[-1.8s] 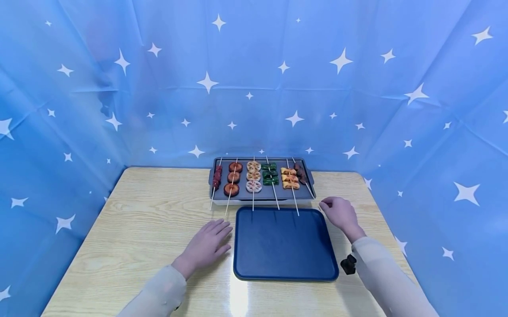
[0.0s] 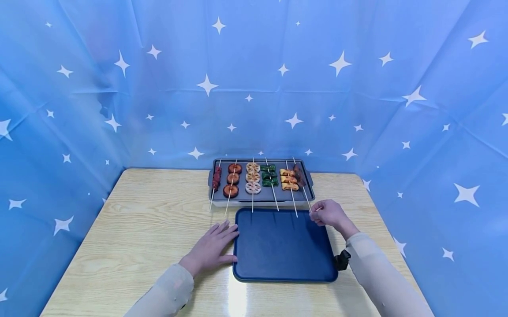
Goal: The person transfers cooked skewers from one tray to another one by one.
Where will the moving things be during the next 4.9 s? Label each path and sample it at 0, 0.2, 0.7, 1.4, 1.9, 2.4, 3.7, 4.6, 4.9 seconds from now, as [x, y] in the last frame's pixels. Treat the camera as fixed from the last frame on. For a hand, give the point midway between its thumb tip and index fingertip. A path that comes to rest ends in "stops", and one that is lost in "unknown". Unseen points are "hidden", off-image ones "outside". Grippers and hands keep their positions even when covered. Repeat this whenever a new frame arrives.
brown meat skewer: [300, 175] [299, 176] [308, 178] [324, 190] [325, 210] [319, 223] [317, 229] [318, 233] [318, 233]
right hand: [317, 216] [317, 216] [324, 221] [336, 235] [342, 257] [340, 271] [337, 268] [328, 236] [319, 225]

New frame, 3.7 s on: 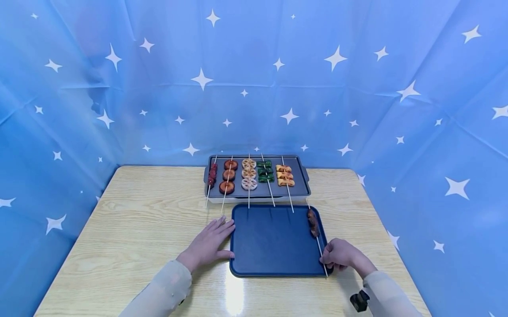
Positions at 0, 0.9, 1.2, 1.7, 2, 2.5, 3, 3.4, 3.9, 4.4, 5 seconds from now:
yellow tofu roll skewer: [285, 176] [285, 176] [285, 176] [285, 176] [285, 176] [285, 176] [285, 177] [285, 179] [286, 180] [288, 180] [295, 184]
right hand: [333, 262] [324, 231] [315, 221] [304, 209] [300, 207] [297, 206] [296, 208] [297, 212] [299, 212] [300, 214] [307, 221]

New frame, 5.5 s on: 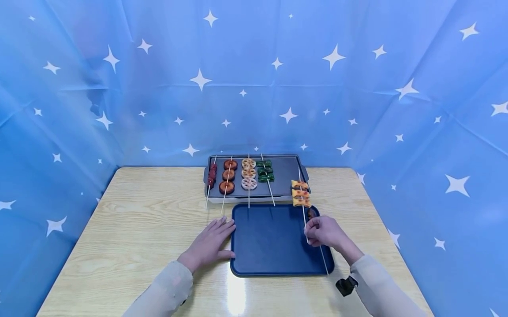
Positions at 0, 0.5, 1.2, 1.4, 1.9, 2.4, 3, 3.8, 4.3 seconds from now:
yellow tofu roll skewer: [301, 194] [306, 204] [312, 220] [309, 224] [306, 226] [301, 227] stops
right hand: [313, 233] [318, 247] [321, 263] [320, 267] [319, 269] [318, 269] [322, 258] [292, 218] [281, 202]

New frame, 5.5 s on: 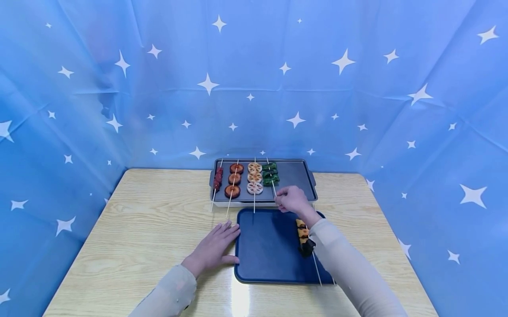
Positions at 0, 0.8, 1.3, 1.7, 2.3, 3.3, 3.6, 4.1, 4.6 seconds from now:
green pepper skewer: [271, 174] [270, 176] [272, 176] [271, 179] [276, 183] [282, 201] [285, 207] [287, 213] [289, 221]
right hand: [281, 197] [283, 202] [284, 205] [285, 211] [288, 220] [296, 244] [298, 252] [302, 258] [305, 269]

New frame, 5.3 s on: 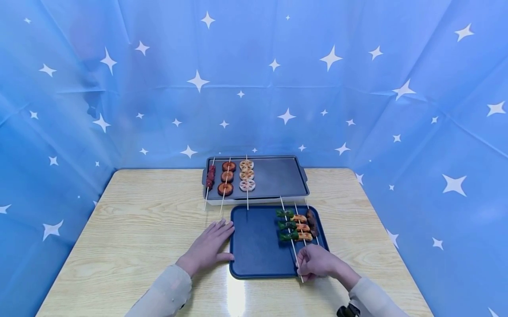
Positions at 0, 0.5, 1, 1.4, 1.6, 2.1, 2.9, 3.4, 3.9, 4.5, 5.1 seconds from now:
right hand: [305, 272] [304, 275] [299, 272] [298, 270] [298, 271] [297, 269] [300, 254] [291, 234] [280, 224] [262, 213] [253, 209]

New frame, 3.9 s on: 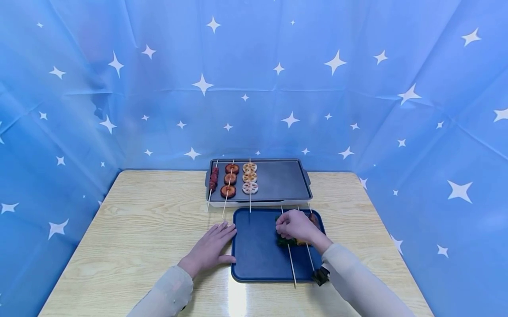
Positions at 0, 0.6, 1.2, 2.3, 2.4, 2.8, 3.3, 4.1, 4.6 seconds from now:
lotus root slice skewer: [250, 177] [250, 177] [250, 177] [250, 180] [250, 180] [252, 180] [258, 182] [269, 185] [271, 197]
right hand: [283, 228] [265, 216] [256, 211] [258, 213] [258, 214] [260, 216] [264, 218] [279, 225] [282, 240]

